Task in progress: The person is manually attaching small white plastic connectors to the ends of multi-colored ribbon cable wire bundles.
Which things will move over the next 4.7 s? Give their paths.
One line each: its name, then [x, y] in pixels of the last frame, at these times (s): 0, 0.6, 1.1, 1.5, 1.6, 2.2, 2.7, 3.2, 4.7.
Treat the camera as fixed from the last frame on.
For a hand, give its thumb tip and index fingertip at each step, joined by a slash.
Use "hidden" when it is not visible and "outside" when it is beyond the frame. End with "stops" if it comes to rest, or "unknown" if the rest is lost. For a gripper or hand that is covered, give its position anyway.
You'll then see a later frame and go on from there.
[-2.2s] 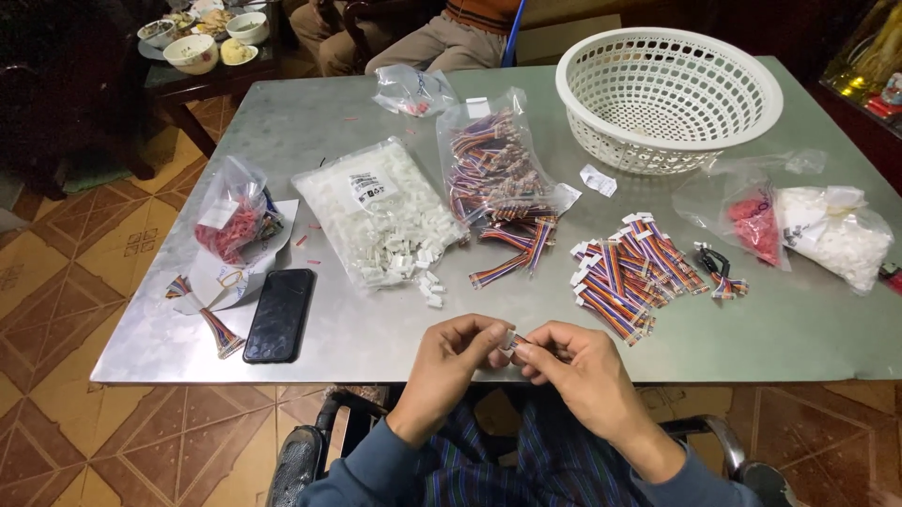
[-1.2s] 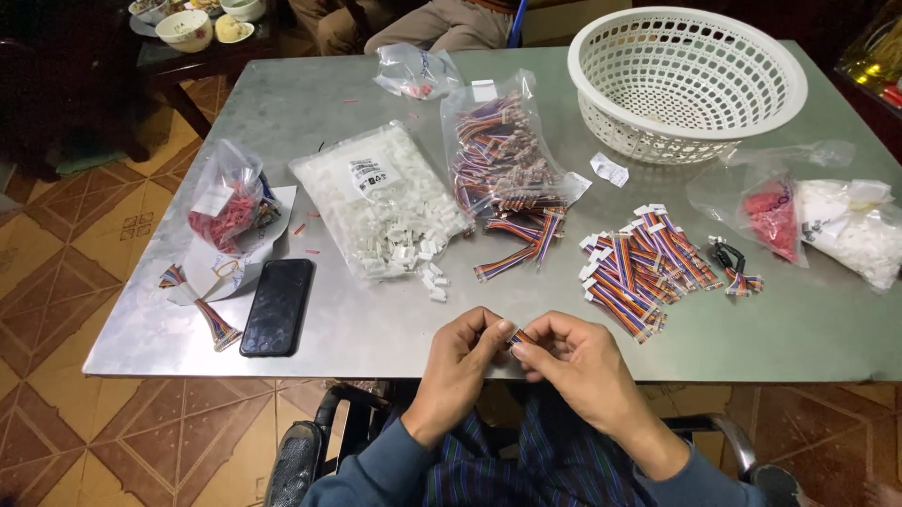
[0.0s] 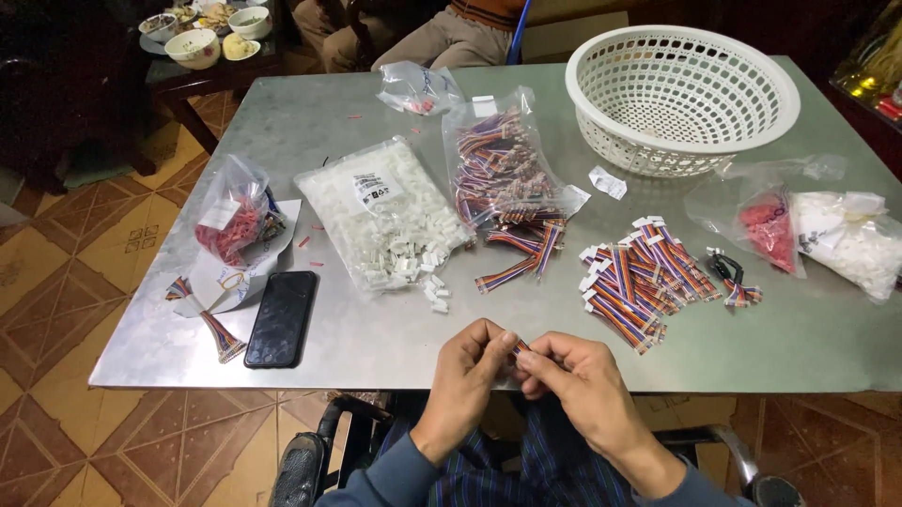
multi-colored ribbon cable with white connector: [523, 348] [553, 336] [552, 337] [552, 339] [552, 338] [552, 337] [552, 356] [589, 294] [589, 294]
multi-colored ribbon cable: [506, 273] [513, 265] [515, 276] [514, 283] [504, 283] [488, 268] [544, 330] [530, 327] [524, 409]
left hand: [514, 334]/[511, 357] [478, 295]/[489, 290] [479, 283]/[489, 283] [475, 307]/[492, 295] [476, 293]/[486, 288] [468, 296]/[485, 290] [533, 341]/[525, 354] [529, 358]/[507, 355] [527, 363]/[527, 358]
right hand: [519, 356]/[515, 370] [548, 341]/[547, 361] [547, 340]/[543, 359] [547, 343]/[549, 364] [546, 343]/[546, 364] [548, 343]/[553, 364] [534, 352]/[537, 367] [524, 354]/[526, 348] [511, 375]/[519, 388]

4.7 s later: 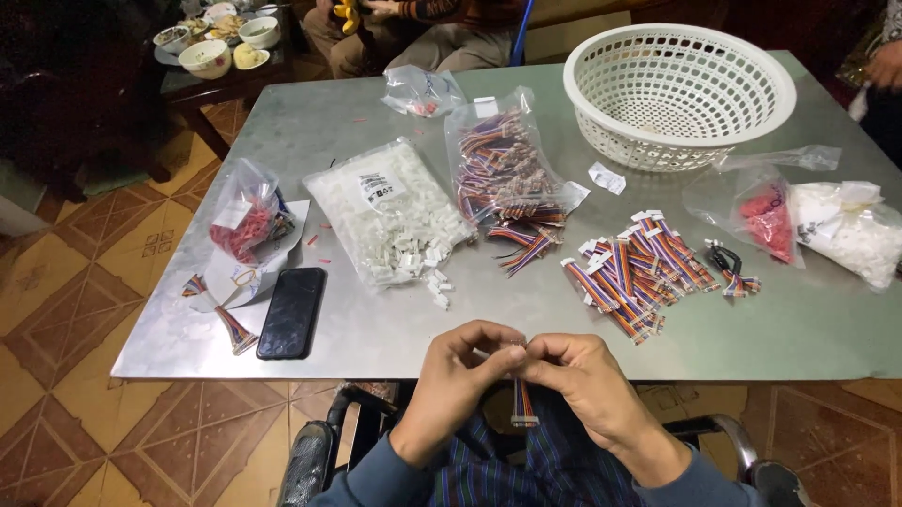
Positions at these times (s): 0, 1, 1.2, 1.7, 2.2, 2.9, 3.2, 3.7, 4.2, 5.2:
multi-colored ribbon cable: [521, 393] [548, 346] [546, 345] [544, 336] [542, 334] [535, 340] stops
small white plastic connector: hidden hidden [440, 291] [465, 308] [513, 331] [517, 331] [519, 335] stops
left hand: [524, 350]/[524, 345] [480, 310]/[472, 303] [448, 293]/[451, 282] [489, 299]/[499, 295] [508, 324]/[518, 317] [513, 323]/[523, 318] [516, 327]/[527, 324] [516, 343]/[526, 330] stops
right hand: [509, 363]/[517, 375] [535, 337]/[532, 347] [533, 338]/[533, 353] [536, 334]/[536, 350] [540, 337]/[536, 344] [534, 339]/[531, 352] [535, 340]/[537, 362] [536, 345]/[540, 368] [532, 348]/[536, 363] [525, 351]/[535, 364]

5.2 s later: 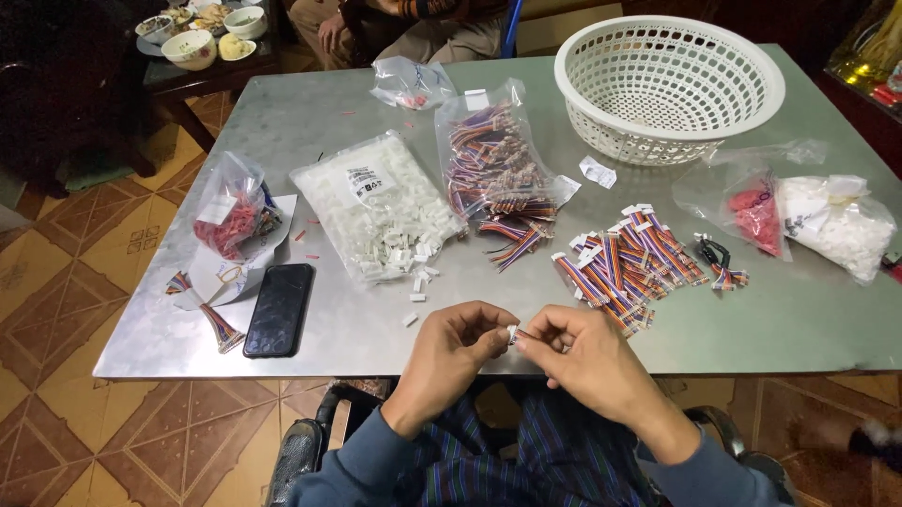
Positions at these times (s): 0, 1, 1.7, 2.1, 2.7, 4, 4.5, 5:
multi-colored ribbon cable: [530, 338] [528, 343] [519, 340] [513, 335] [518, 333] [564, 313] [577, 301] [591, 288]
multi-colored ribbon cable: [517, 249] [517, 249] [517, 249] [517, 249] [517, 249] [505, 252] [527, 316] [525, 316]
small white plastic connector: [512, 334] [511, 337] [507, 334] [502, 328] [506, 325] [545, 300] [551, 296] [557, 291]
left hand: [507, 330]/[517, 327] [506, 335]/[518, 331] [508, 326]/[512, 344] [500, 319]/[495, 350] [504, 317]/[497, 349] [482, 264]/[476, 268] [495, 323]/[500, 320] [523, 339]/[523, 352]
right hand: [515, 345]/[526, 358] [516, 347]/[520, 360] [515, 337]/[511, 345] [507, 341]/[511, 345] [508, 342]/[512, 354] [551, 315]/[548, 321] [538, 316]/[530, 312] [516, 335]/[517, 335]

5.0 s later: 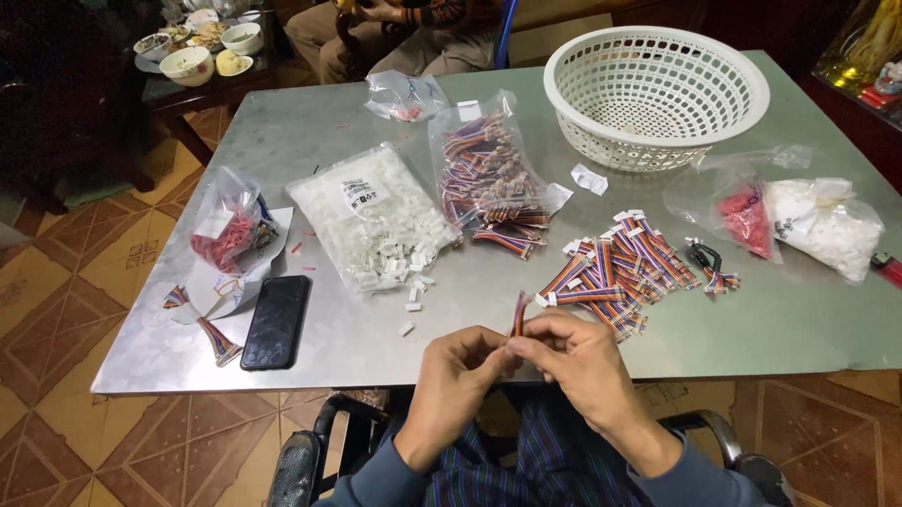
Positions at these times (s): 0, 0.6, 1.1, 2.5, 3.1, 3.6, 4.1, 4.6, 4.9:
multi-colored ribbon cable: [519, 324] [513, 345] [514, 353] [510, 382] [507, 366] [511, 358] [518, 361] [512, 379] [512, 386]
left hand: [518, 347]/[518, 360] [510, 370]/[505, 387] [518, 374]/[502, 394] [494, 334]/[500, 355] [513, 359]/[509, 373] [518, 365]/[513, 381] [498, 358]/[499, 358] [510, 347]/[508, 354] [514, 350]/[510, 357]
right hand: [511, 344]/[512, 343] [501, 356]/[505, 365] [507, 349]/[515, 360] [502, 356]/[515, 372] [509, 350]/[505, 351] [508, 352]/[515, 362] [510, 351]/[527, 368] [502, 365]/[517, 383] [499, 370]/[505, 381]

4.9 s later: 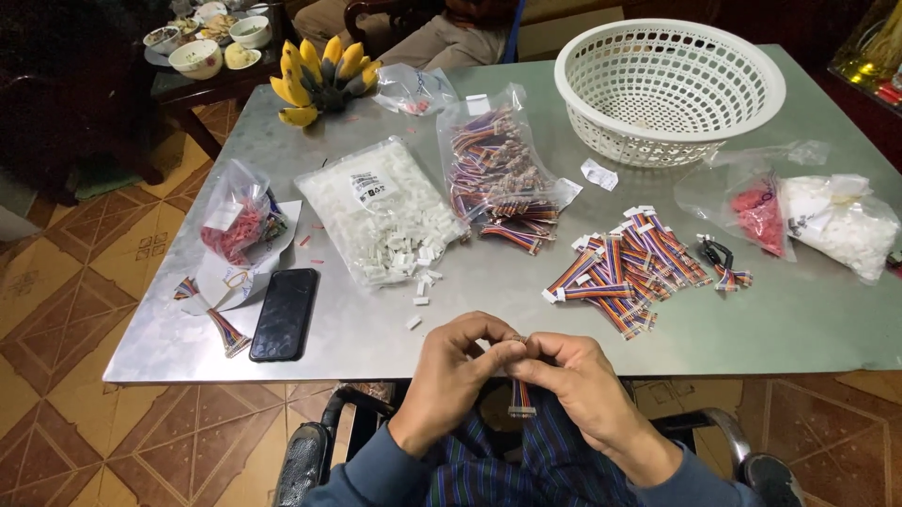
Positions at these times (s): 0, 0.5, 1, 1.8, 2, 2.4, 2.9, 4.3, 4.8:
multi-colored ribbon cable: [520, 380] [528, 374] [527, 363] [536, 343] stops
small white plastic connector: [413, 323] [413, 323] [413, 323] [413, 323] [408, 320] [504, 344] [509, 332] [516, 340] [517, 343]
left hand: [523, 344]/[518, 352] [521, 345]/[511, 350] [514, 336]/[508, 347] [438, 336]/[418, 311] [422, 321]/[421, 317] [511, 349]/[505, 341] [505, 325]/[518, 313] [514, 345]/[522, 332] [516, 345]/[523, 335]
right hand: [507, 364]/[512, 375] [513, 361]/[514, 370] [511, 361]/[517, 366] [525, 340]/[527, 353] [523, 336]/[527, 353] [524, 342]/[518, 350] [531, 341]/[526, 351] [532, 347]/[535, 364] [530, 347]/[536, 363]

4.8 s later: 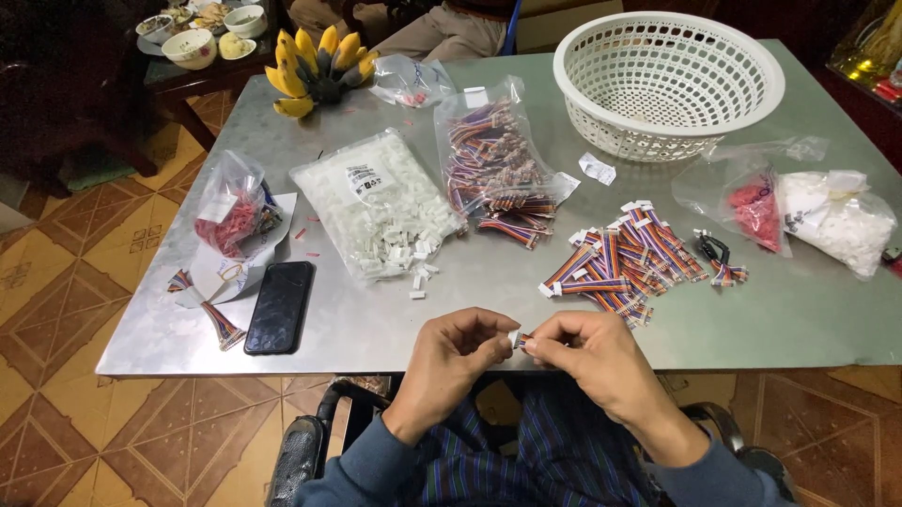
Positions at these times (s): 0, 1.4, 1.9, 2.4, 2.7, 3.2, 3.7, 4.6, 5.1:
left hand: [512, 341]/[519, 330] [508, 332]/[516, 326] [507, 332]/[517, 324] [509, 333]/[514, 330] [506, 332]/[514, 325] [505, 332]/[516, 325] [504, 320]/[506, 339] stops
right hand: [526, 342]/[532, 358] [520, 338]/[523, 349] [521, 343]/[526, 355] [516, 344]/[520, 354] [514, 341]/[516, 348] [516, 343]/[517, 351] [513, 335]/[516, 342] [510, 342]/[517, 347] [510, 340]/[511, 347]

